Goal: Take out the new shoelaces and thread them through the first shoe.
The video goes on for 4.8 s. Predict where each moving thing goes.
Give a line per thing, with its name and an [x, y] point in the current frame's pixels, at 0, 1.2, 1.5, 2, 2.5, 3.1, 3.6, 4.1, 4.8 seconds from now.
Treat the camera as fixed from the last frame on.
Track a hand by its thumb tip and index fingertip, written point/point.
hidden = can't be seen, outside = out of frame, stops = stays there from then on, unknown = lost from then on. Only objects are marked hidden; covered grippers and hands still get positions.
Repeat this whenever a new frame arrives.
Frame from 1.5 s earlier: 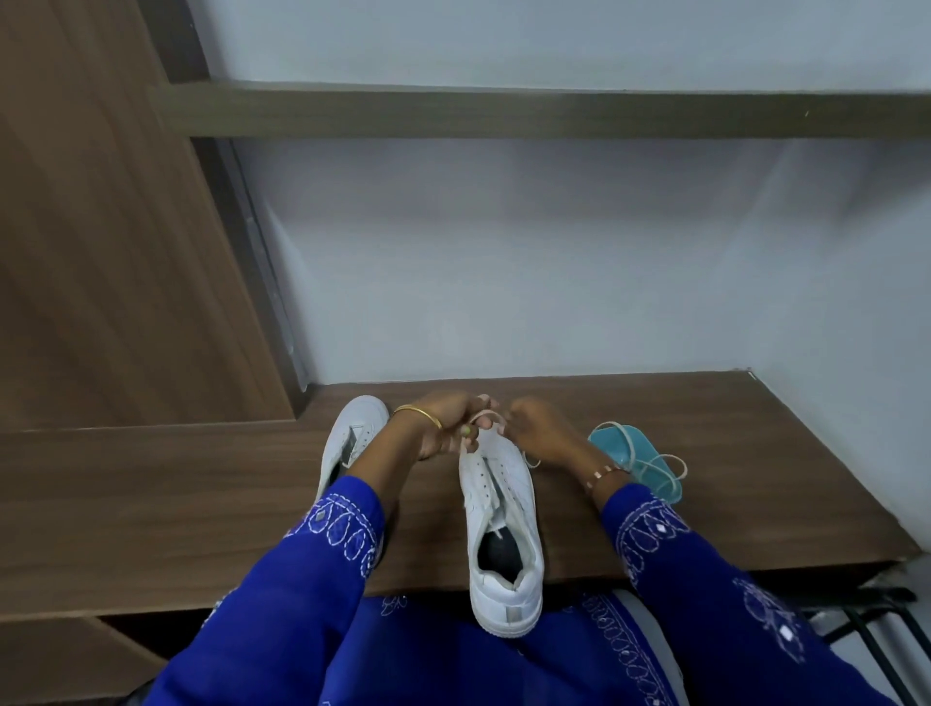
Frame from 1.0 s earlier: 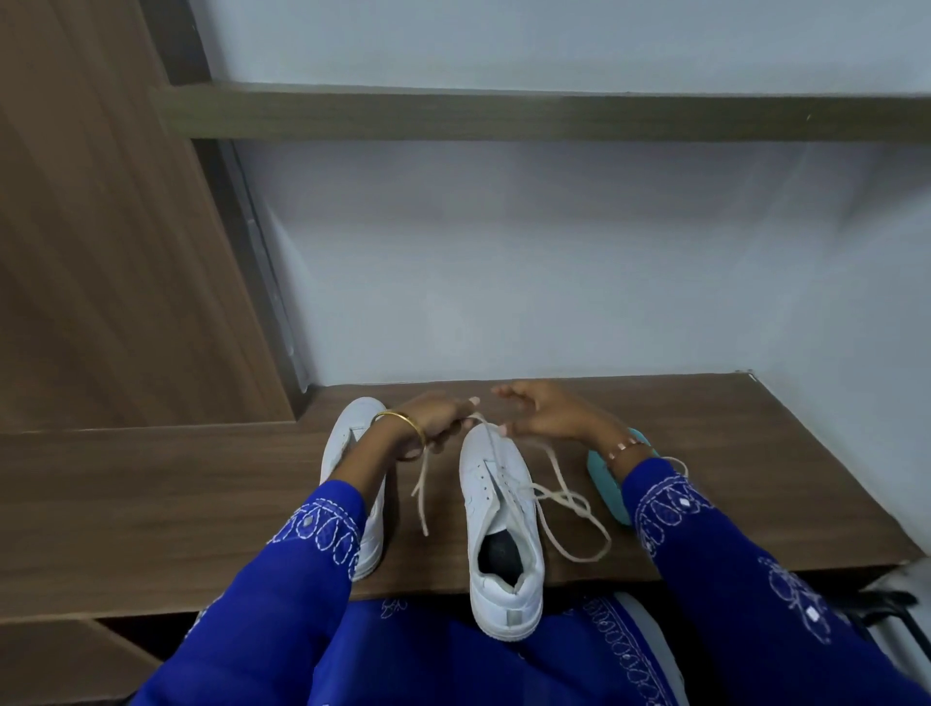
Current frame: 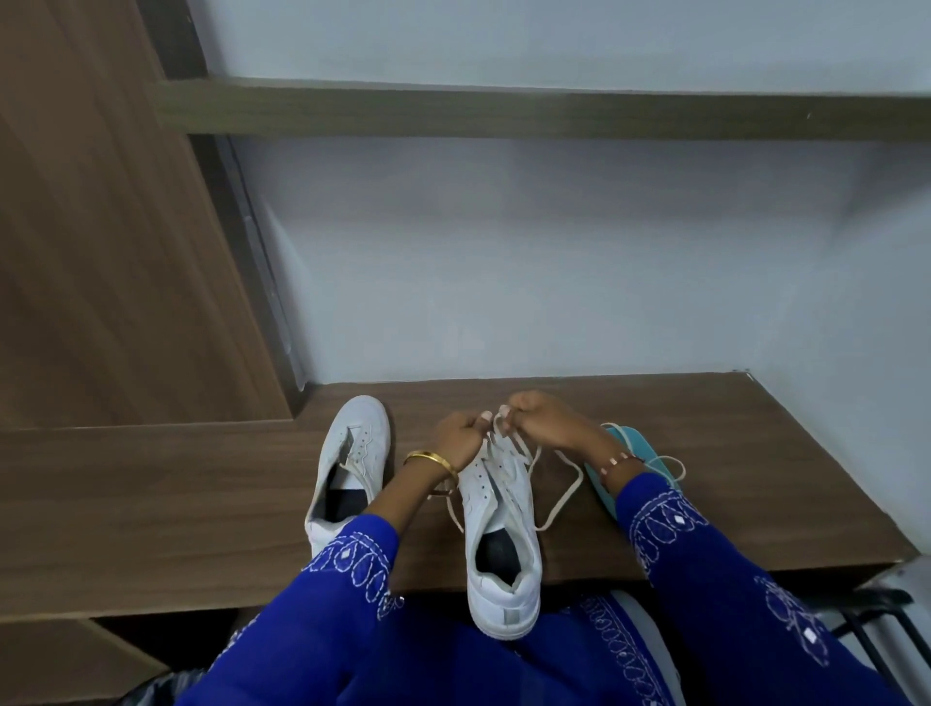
cream shoelace: [529, 454] [486, 427] [472, 432] [460, 445] [480, 404] [485, 412] [480, 422] [489, 415] [496, 431]
left hand: [488, 407]/[492, 442] [371, 400]/[383, 411] [418, 399]/[428, 406] [446, 411]/[455, 401] [463, 415]/[474, 425] [490, 434]/[492, 439] [485, 444]/[489, 448] [459, 438]/[463, 447] [489, 471]/[493, 487]
right hand: [503, 416]/[506, 430] [586, 385]/[597, 420] [543, 365]/[555, 359] [454, 460]/[463, 463] [472, 412]/[497, 426] [479, 406]/[490, 423] [481, 424]/[490, 434] [515, 403]/[509, 416] [523, 458]/[518, 455]

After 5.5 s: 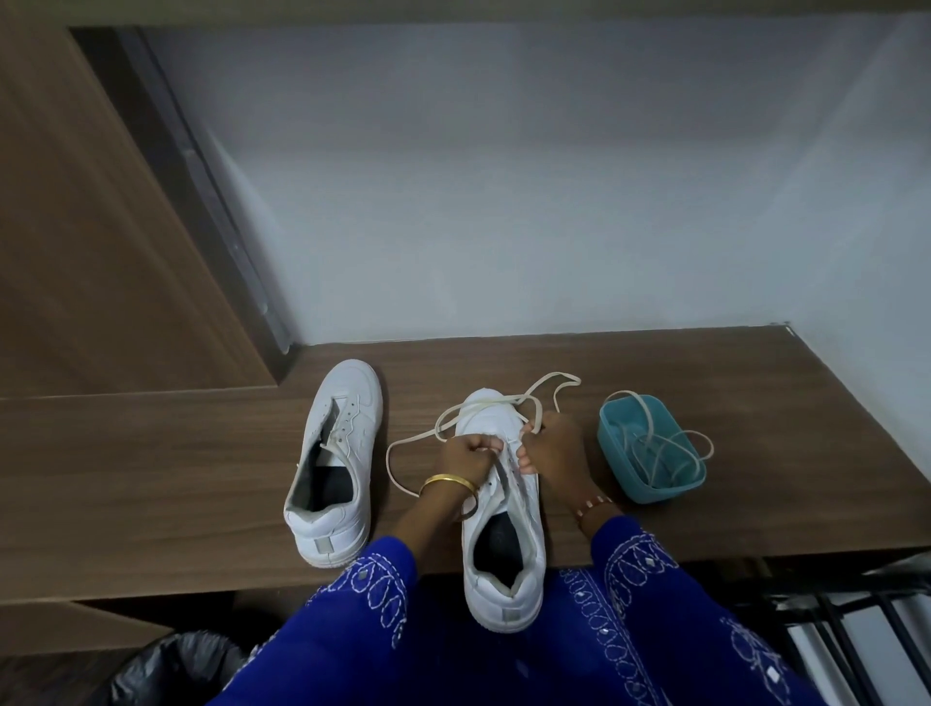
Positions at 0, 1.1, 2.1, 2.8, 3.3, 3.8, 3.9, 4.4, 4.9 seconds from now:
cream shoelace: [498, 400] [502, 400] [514, 406] [508, 406] [523, 418] [522, 407] [520, 407] [497, 428] [512, 406]
left hand: [490, 450]/[501, 452] [490, 449]/[499, 450] [452, 408]/[465, 419] [458, 439]/[471, 442] [499, 491]/[496, 458] [497, 495]/[490, 473] [495, 494]/[488, 483] [489, 497]/[486, 451] [488, 496]/[486, 456]
right hand: [532, 431]/[523, 436] [513, 438]/[510, 440] [524, 465]/[532, 474] [502, 451]/[495, 458] [576, 308]/[560, 311] [477, 454]/[492, 437] [477, 447]/[492, 456] [494, 397]/[496, 418] [506, 442]/[534, 424]

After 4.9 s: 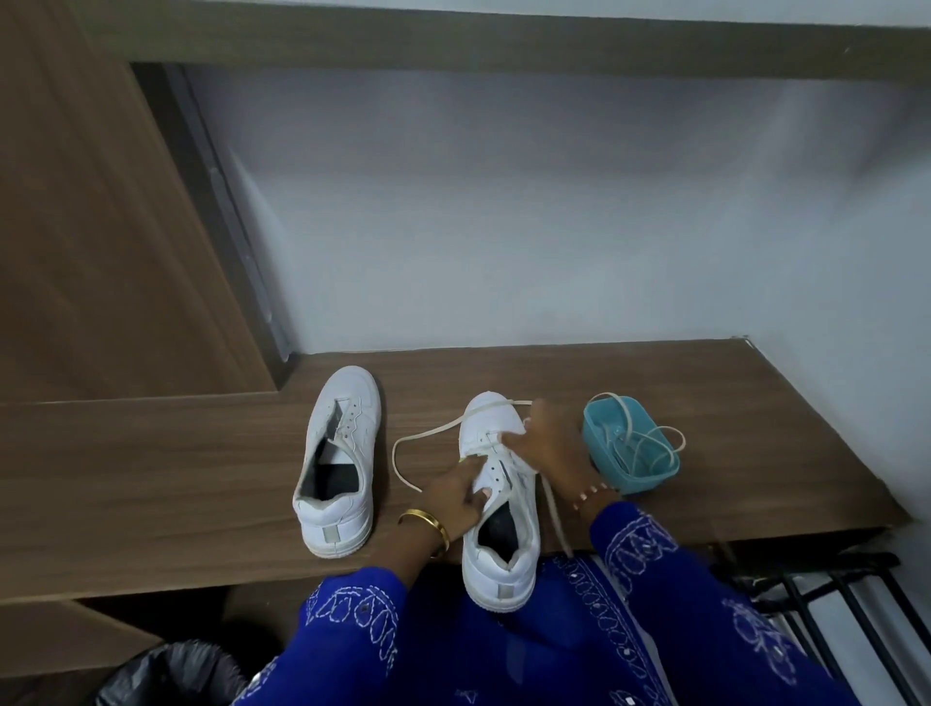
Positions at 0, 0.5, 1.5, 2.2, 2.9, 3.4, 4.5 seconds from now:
cream shoelace: [506, 403] [511, 403] [525, 441] [526, 430] [457, 426] [510, 438] [451, 411]
left hand: [485, 487]/[482, 451] [485, 485]/[477, 457] [478, 479]/[480, 458] [413, 451]/[409, 426] [371, 373]/[376, 378] [456, 413]/[447, 429] [395, 386]/[398, 376]
right hand: [501, 435]/[526, 420] [463, 455]/[492, 477] [555, 463]/[562, 472] [527, 423]/[533, 435] [513, 430]/[518, 423] [519, 405]/[515, 413] [504, 453]/[511, 435]

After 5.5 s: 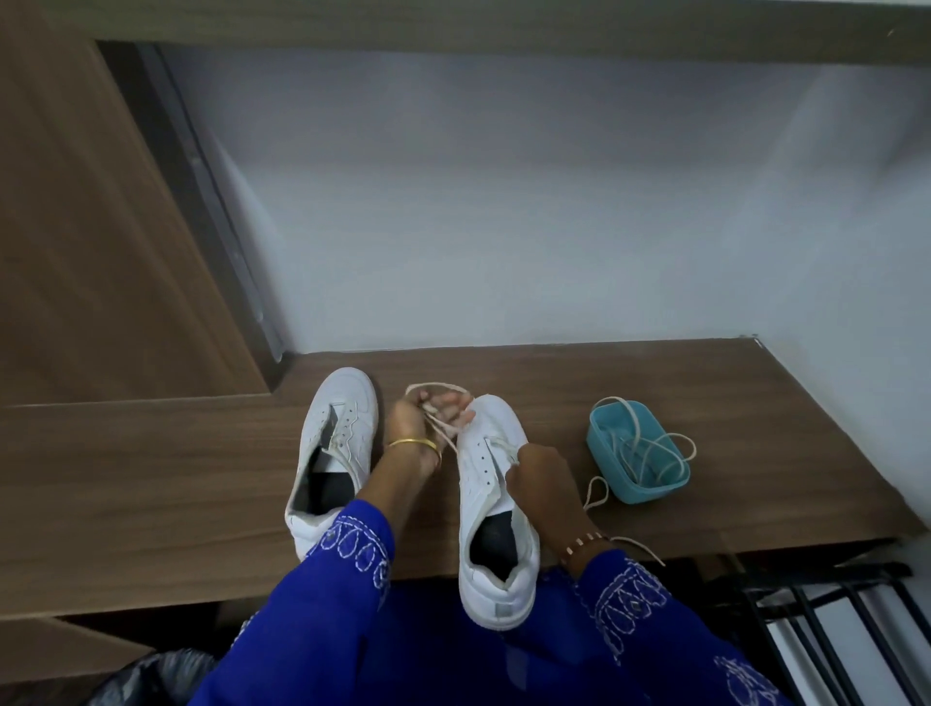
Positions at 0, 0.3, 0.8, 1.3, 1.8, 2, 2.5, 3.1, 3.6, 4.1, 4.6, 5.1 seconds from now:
cream shoelace: [448, 434] [449, 412] [448, 461] [444, 447] stops
left hand: [427, 400]/[433, 399] [370, 371]/[370, 379] [403, 426]/[400, 397] [422, 417]/[428, 405] [472, 462]/[470, 461] [492, 471]/[477, 449] [507, 492]/[482, 460] [513, 505]/[475, 426] [493, 500]/[474, 437] [483, 497]/[473, 440] [474, 487]/[471, 450] [462, 486]/[472, 447]
right hand: [522, 463]/[526, 476] [524, 460]/[525, 461] [453, 473]/[458, 497] [478, 439]/[469, 446] [491, 432]/[491, 430] [486, 429]/[493, 438] [481, 416]/[479, 421] [479, 426]/[486, 431] [482, 424]/[489, 437] [481, 430]/[481, 440] [485, 419]/[484, 424] [495, 437]/[491, 442]

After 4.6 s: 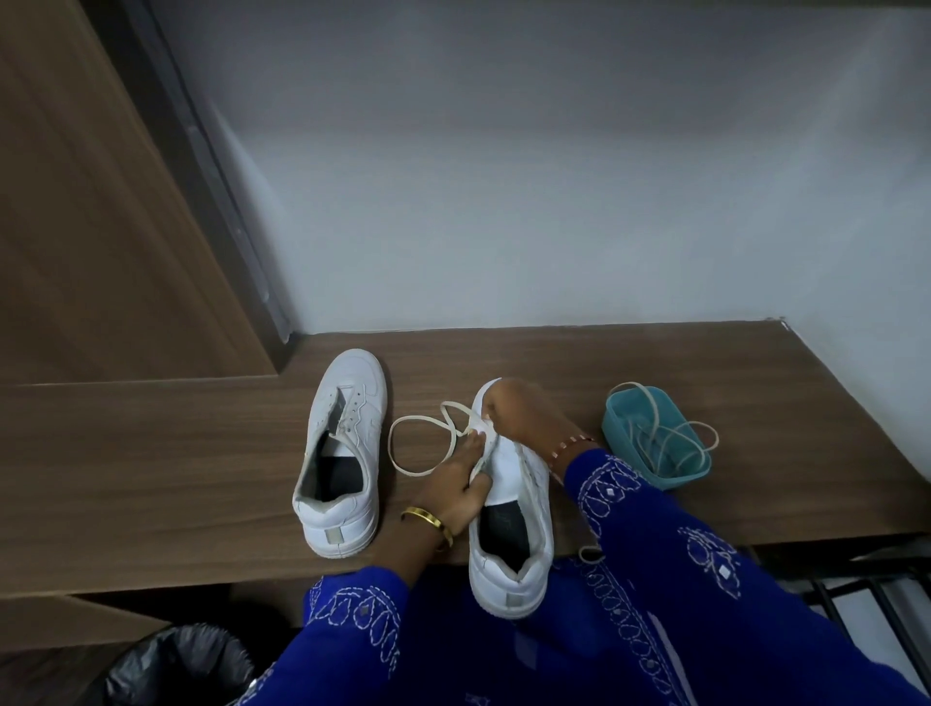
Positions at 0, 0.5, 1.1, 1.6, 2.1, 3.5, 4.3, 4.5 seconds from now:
cream shoelace: [457, 428] [457, 429] [520, 422] [476, 439] [477, 437] [549, 453] [592, 460] [591, 459]
right hand: [496, 404]/[495, 409] [507, 423]/[503, 428] [589, 372]/[601, 377] [500, 434]/[505, 426] [504, 422]/[504, 410] [544, 377]/[543, 393] [503, 465]/[504, 447] [494, 484]/[497, 456]

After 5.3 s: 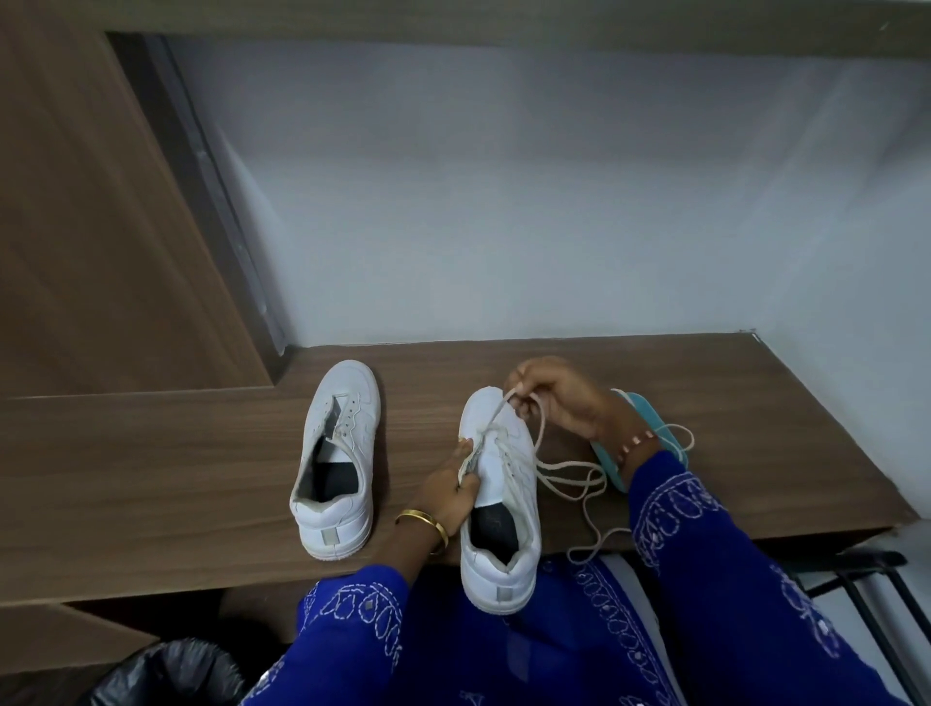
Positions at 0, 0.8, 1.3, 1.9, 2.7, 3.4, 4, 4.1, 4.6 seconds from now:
cream shoelace: [547, 466] [558, 448] [550, 411] [488, 431] [480, 370] [489, 361] [485, 363] [490, 377] [486, 395]
left hand: [471, 471]/[472, 443] [492, 404]/[500, 417] [428, 337]/[444, 356] [374, 340]/[400, 342] [441, 173]/[471, 179] [500, 189]/[530, 196] [451, 300]/[470, 313] [461, 347]/[463, 364] [467, 442]/[460, 457]
right hand: [510, 393]/[513, 397] [496, 330]/[484, 313] [556, 289]/[549, 262] [541, 434]/[551, 456] [552, 223]/[539, 232] [538, 148]/[533, 159] [522, 338]/[525, 372] [509, 359]/[508, 390] [506, 399]/[504, 426]

